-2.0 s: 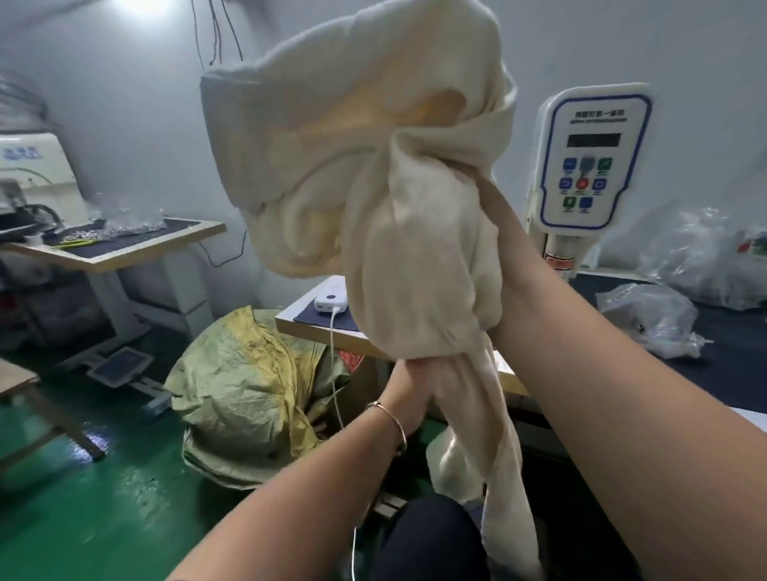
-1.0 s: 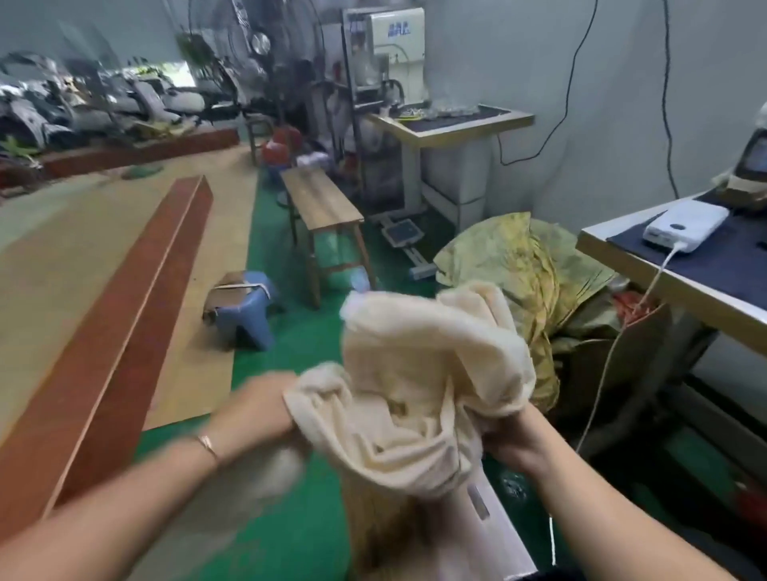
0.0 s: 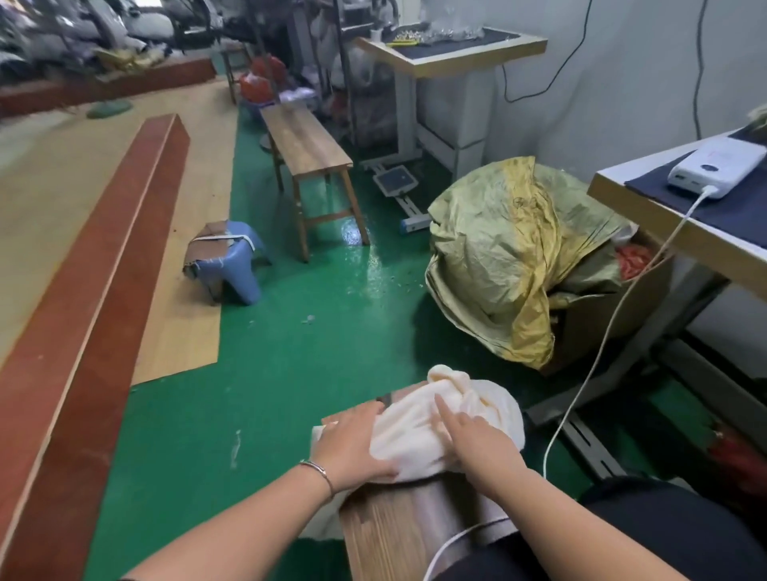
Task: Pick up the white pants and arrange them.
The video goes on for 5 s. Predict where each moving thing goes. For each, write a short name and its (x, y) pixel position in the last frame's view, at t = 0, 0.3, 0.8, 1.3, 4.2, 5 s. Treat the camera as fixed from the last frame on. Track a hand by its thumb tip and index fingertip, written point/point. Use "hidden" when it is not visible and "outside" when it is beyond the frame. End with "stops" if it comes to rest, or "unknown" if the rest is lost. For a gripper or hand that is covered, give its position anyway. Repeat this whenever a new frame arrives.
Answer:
white pants: (425, 431) (414, 446) (402, 462) (432, 449) hidden hidden
left hand: (394, 465)/(382, 412) (389, 459)/(400, 443) (368, 451)/(362, 449) (417, 461)/(428, 437) unknown
right hand: (464, 442)/(436, 395) (460, 478)/(461, 453) (473, 471)/(462, 458) (473, 460)/(466, 448) unknown

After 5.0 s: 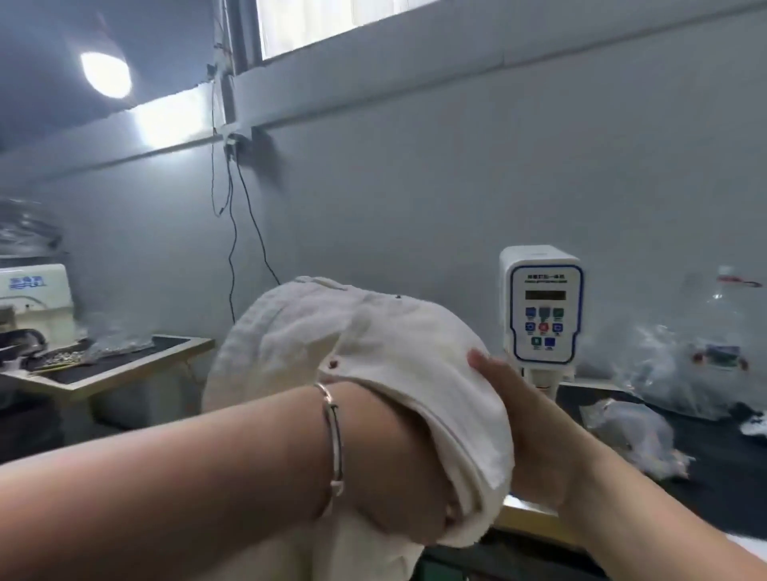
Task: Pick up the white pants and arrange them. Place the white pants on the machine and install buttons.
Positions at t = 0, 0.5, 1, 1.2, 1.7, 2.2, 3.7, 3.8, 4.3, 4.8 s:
white pants: hidden hidden hidden (481, 519) (456, 495) (464, 497) (467, 511) (467, 512) (440, 505) (441, 493)

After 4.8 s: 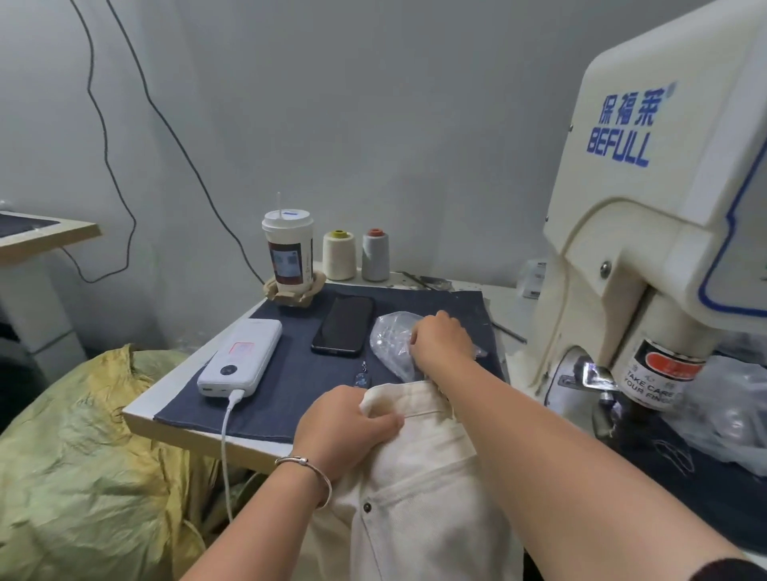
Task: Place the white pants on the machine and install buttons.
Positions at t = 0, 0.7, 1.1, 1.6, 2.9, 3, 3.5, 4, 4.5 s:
white pants: (425, 497) (420, 501) (422, 504) (420, 535) (433, 535) (435, 541) (434, 543) (433, 548) (434, 569)
small metal rivet: hidden hidden hidden hidden (708, 479) (686, 457) (608, 453) (604, 451) (605, 458)
left hand: (397, 413)/(371, 429) (397, 410)/(371, 425) (397, 411)/(374, 424) (401, 417)/(376, 435) (423, 420)/(414, 430) (426, 421)/(408, 432) (419, 416)/(401, 432) (418, 416)/(404, 431) (424, 410)/(411, 429)
right hand: (425, 343)/(420, 330) (415, 340)/(412, 329) (416, 340)/(413, 331) (428, 337)/(427, 344) (702, 475)/(709, 483) (682, 458)/(693, 464) (608, 452)/(619, 457) (606, 453)/(609, 452) (681, 490)/(676, 485)

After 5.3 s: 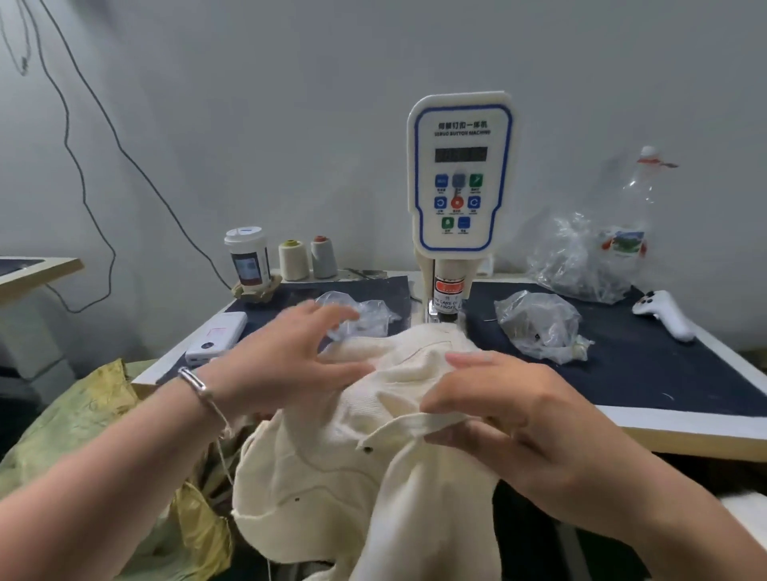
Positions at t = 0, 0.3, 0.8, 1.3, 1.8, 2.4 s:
white pants: (383, 461) (456, 481) (452, 450) (438, 426) stops
left hand: (376, 366)/(364, 338) (456, 452)/(466, 469) (422, 363)/(408, 394) (417, 354)/(412, 368) stops
right hand: (424, 425)/(415, 427) (457, 400)/(464, 414) (475, 370)/(478, 379) (469, 353)/(470, 362) (469, 359)/(465, 368) (470, 360)/(470, 367)

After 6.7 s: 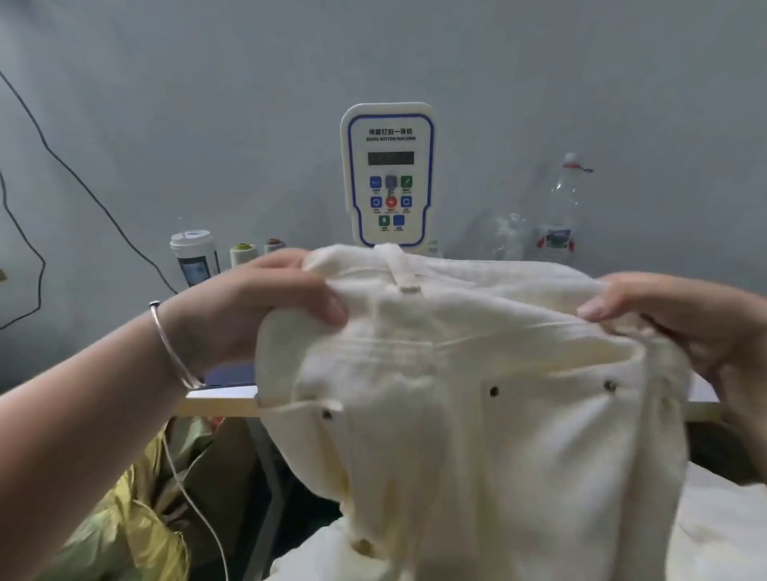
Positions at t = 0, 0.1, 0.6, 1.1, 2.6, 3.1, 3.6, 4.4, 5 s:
white pants: (479, 413) (451, 419) (471, 447) (432, 433) (305, 402) (314, 416) (313, 420) stops
left hand: (328, 327)/(370, 318) (362, 314)/(392, 298) (421, 442)/(444, 385) (205, 486)/(330, 391) (287, 358)/(264, 367) (298, 361)/(289, 368) stops
right hand: (589, 340)/(539, 348) (547, 344)/(480, 307) (482, 408)/(442, 396) (516, 333)/(443, 320) (475, 323)/(474, 329) (477, 324)/(475, 328) (476, 319)/(481, 328) (478, 326)/(480, 331) (485, 315)/(485, 325)

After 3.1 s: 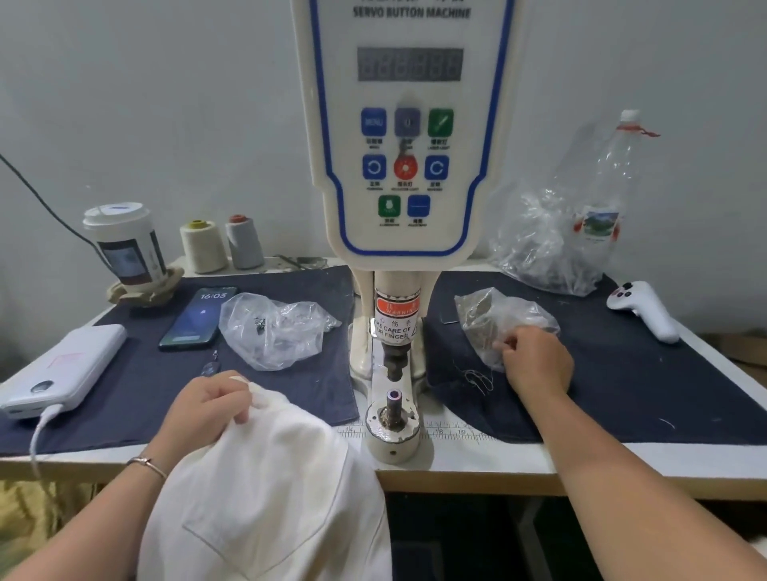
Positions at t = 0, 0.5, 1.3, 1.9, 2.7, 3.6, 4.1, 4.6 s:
white pants: (273, 497) (272, 503) (273, 503) (273, 510) (275, 520) (269, 501) (264, 479) (261, 487)
small metal button cap: hidden hidden hidden (513, 347) (403, 376) hidden hidden hidden
right hand: (504, 340)/(501, 345) (503, 334)/(509, 345) (505, 344)/(507, 349) (523, 336)/(522, 350) (395, 381)/(395, 384) (338, 409)/(328, 402) (270, 327)/(272, 314) (269, 315)/(265, 315)

